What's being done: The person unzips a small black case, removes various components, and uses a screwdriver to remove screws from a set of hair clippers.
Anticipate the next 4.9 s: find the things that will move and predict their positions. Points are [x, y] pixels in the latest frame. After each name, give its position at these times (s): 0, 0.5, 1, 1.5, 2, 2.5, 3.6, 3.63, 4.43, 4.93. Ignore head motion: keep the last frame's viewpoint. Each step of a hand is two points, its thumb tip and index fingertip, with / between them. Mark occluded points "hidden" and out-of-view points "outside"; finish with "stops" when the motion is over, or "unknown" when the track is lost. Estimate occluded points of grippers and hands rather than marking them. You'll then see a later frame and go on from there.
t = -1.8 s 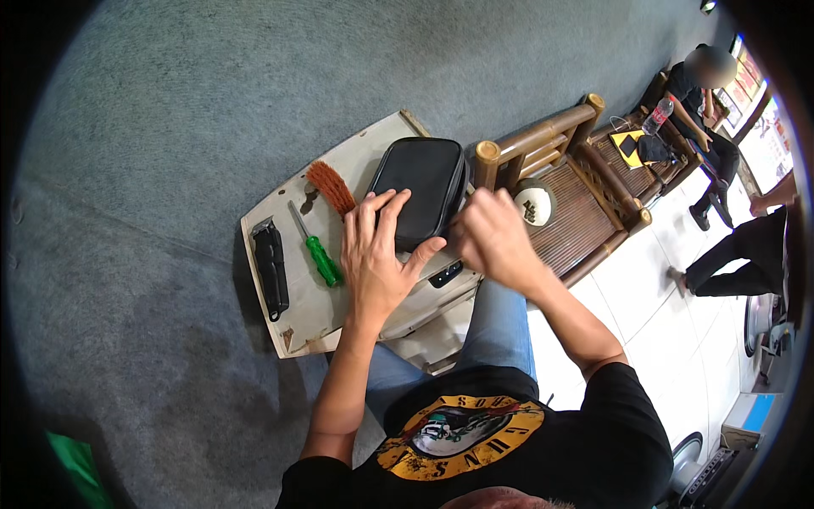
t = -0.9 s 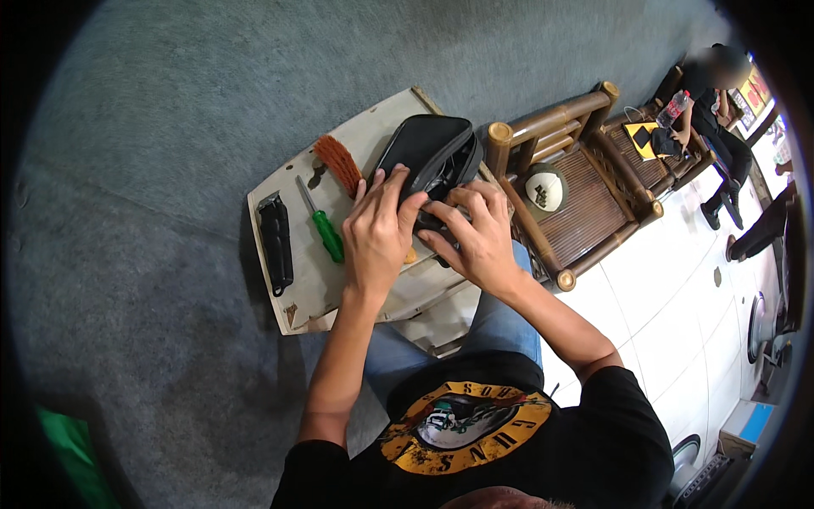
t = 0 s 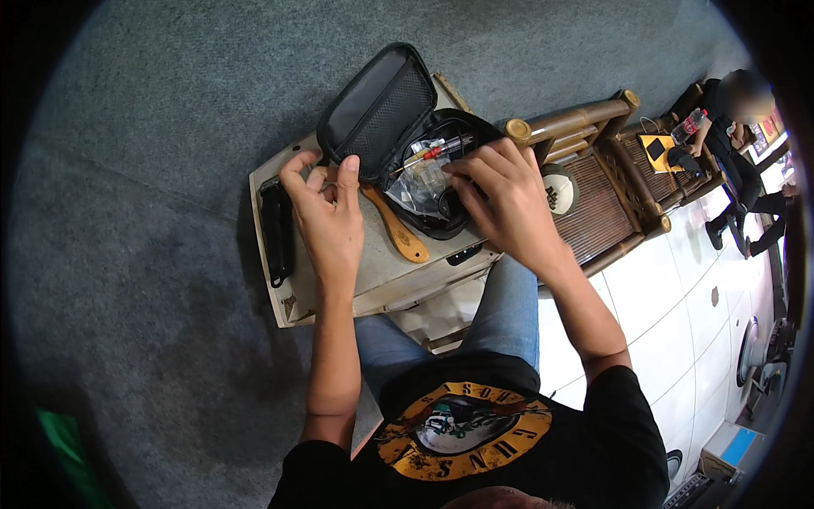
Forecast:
small black zip case: [420, 159] [413, 156] [416, 150] [423, 154] [431, 160] [427, 159] [444, 153] [443, 153] [421, 141] [416, 143]
clear zip bag of parts: [420, 187] [414, 185] [412, 182] [411, 169] [455, 93] [408, 129] [412, 204] stops
small red-handled screwdriver: [430, 153] [430, 153] [430, 153] [430, 153] [430, 153] [430, 153] [430, 153] [430, 153] [413, 153] [420, 140]
left hand: [347, 153]/[323, 159] [373, 172]/[350, 155] [399, 186]/[380, 160] [399, 192]/[379, 154] [392, 196]/[385, 159] [404, 191]/[387, 160] [390, 208]/[394, 184] [390, 206]/[393, 181] [396, 203]/[377, 147] [397, 203]/[375, 147]
right hand: [460, 185]/[455, 168] [450, 195]/[437, 153] [446, 188]/[442, 159] [460, 165]/[465, 154] [498, 103]/[500, 101] [471, 135]/[467, 105] [486, 207]/[477, 205] [487, 207]/[477, 206] [452, 176]/[441, 153] [438, 174]/[440, 145]

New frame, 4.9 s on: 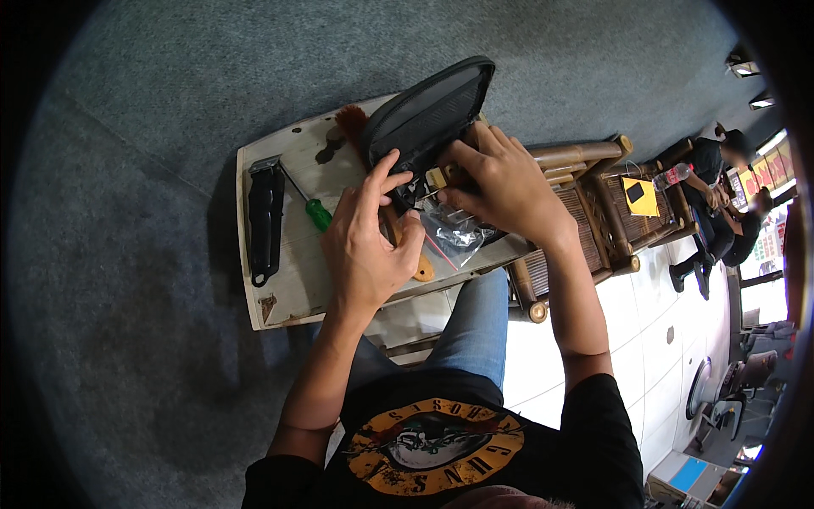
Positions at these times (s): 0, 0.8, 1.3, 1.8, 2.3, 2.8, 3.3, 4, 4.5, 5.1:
small red-handled screwdriver: [445, 155] [460, 136] [466, 142] stops
gold clipper blade: [435, 178] [435, 178] [435, 178] [457, 177] [460, 176] [460, 170] [441, 194] [426, 189] [418, 206] [420, 198]
left hand: [404, 214]/[397, 151] [405, 213]/[397, 153] [405, 214]/[396, 152] [405, 213]/[396, 152] [407, 215]/[395, 154] [407, 214]/[395, 153] [424, 200]/[403, 162] [421, 204]/[410, 176] [399, 209]/[408, 183] [409, 215]/[415, 206]
right hand: [449, 191]/[457, 162] [471, 149]/[470, 134] [465, 151]/[474, 140] [479, 176]/[463, 153] [477, 179]/[465, 158] [469, 154]/[475, 146] [460, 167]/[454, 173] [454, 182]/[450, 174] [436, 234]/[436, 211] [436, 225]/[434, 188]

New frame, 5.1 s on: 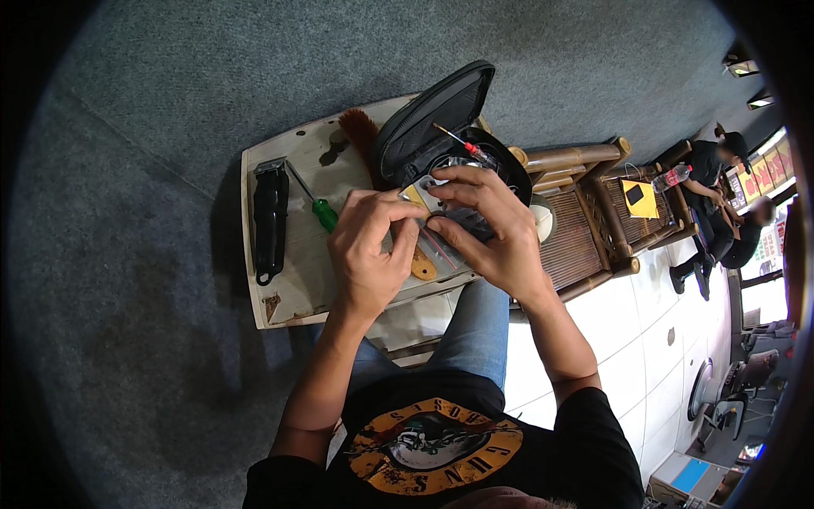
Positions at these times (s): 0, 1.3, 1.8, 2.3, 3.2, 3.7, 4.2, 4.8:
clear zip bag of parts: [443, 248] [464, 229] [458, 211] [466, 166] [458, 187] [461, 187] [463, 199] [471, 195]
gold clipper blade: [422, 197] hidden [462, 174] hidden hidden hidden hidden hidden
silver clipper blade: hidden hidden hidden [463, 200] [441, 214] stops
left hand: [411, 215]/[417, 205] [433, 240]/[436, 231] [418, 200]/[416, 194] [428, 207]/[413, 177] [417, 207]/[407, 196] [423, 211]/[403, 177] [415, 206]/[396, 171] [413, 207]/[404, 182]
right hand: [437, 224]/[435, 188] [479, 179]/[472, 161] [471, 223]/[469, 195] [491, 167]/[476, 182] [492, 177]/[493, 170] [494, 170]/[499, 155] [487, 184]/[499, 179] [500, 180]/[500, 178]

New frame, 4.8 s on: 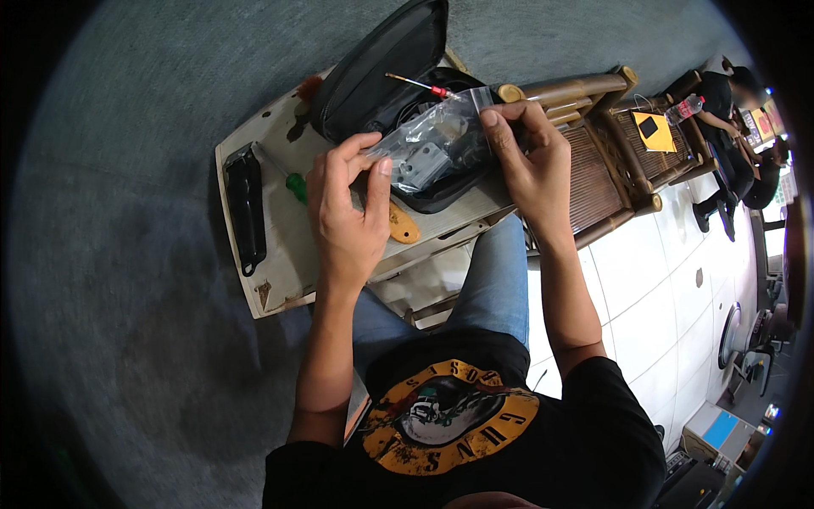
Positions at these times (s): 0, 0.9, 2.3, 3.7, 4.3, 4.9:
clear zip bag of parts: [432, 143] [459, 136] [426, 143] [427, 153] [430, 157] [431, 162]
left hand: [387, 166]/[373, 141] [468, 135]/[455, 139] [398, 176]/[397, 151] [401, 177]/[398, 161] [400, 177]/[398, 159] [403, 179]/[397, 174]
right hand: [481, 119]/[484, 117] [467, 145]/[473, 137] [458, 151]/[454, 136] [446, 172]/[434, 142] [451, 172]/[444, 148] [450, 174]/[454, 153]

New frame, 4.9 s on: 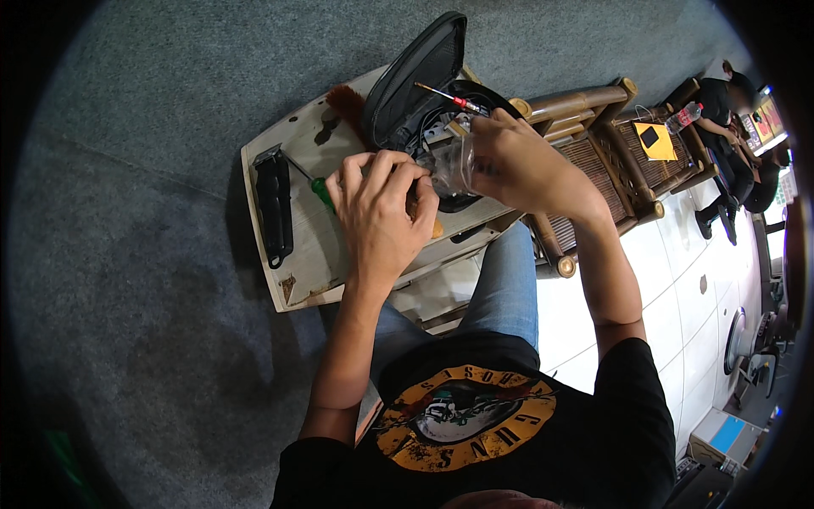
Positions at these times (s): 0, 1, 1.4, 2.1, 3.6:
clear zip bag of parts: [450, 167] [462, 134] [450, 138] stops
silver clipper blade: hidden [493, 113] [466, 141] [459, 172] [460, 172]
left hand: [425, 182]/[419, 177] [435, 179]/[430, 171] [433, 177]/[424, 163] [435, 179]/[430, 164] [412, 172]/[414, 159]
right hand: [468, 177]/[471, 159] [504, 104]/[508, 104] [481, 126]/[482, 127] [472, 136]/[470, 132] [505, 141]/[496, 125]

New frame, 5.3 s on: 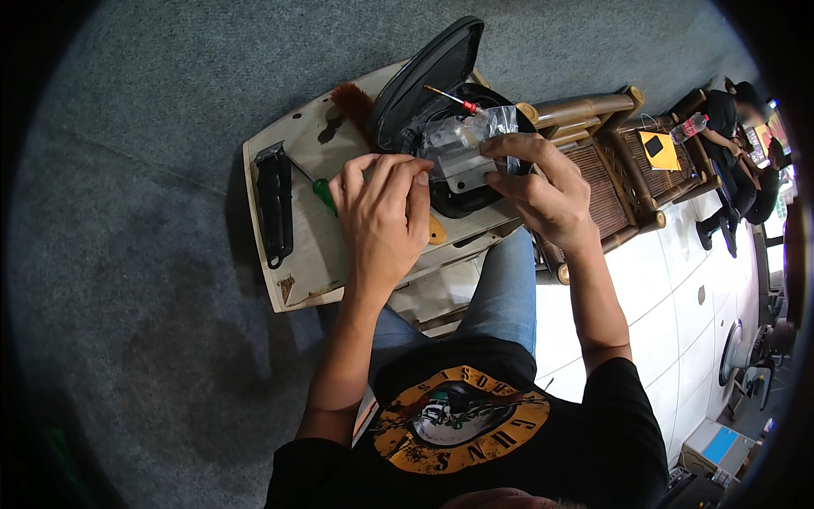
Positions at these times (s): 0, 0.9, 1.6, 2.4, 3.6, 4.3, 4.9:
clear zip bag of parts: [464, 137] [471, 145] [486, 138] [418, 147] [366, 169] stops
silver clipper blade: [467, 169] [533, 121] [521, 126] [506, 124] hidden hidden hidden
left hand: [425, 176]/[421, 169] [423, 175]/[427, 162] [482, 172]/[478, 146] [410, 153]/[396, 145] [355, 178]/[335, 166] [352, 181]/[336, 175] [352, 180]/[335, 173]
right hand: [489, 184]/[496, 176] [545, 113]/[545, 93] [537, 121]/[535, 105] [517, 125]/[513, 106] [457, 164]/[449, 149] [445, 171]/[436, 154] [452, 168]/[446, 158]

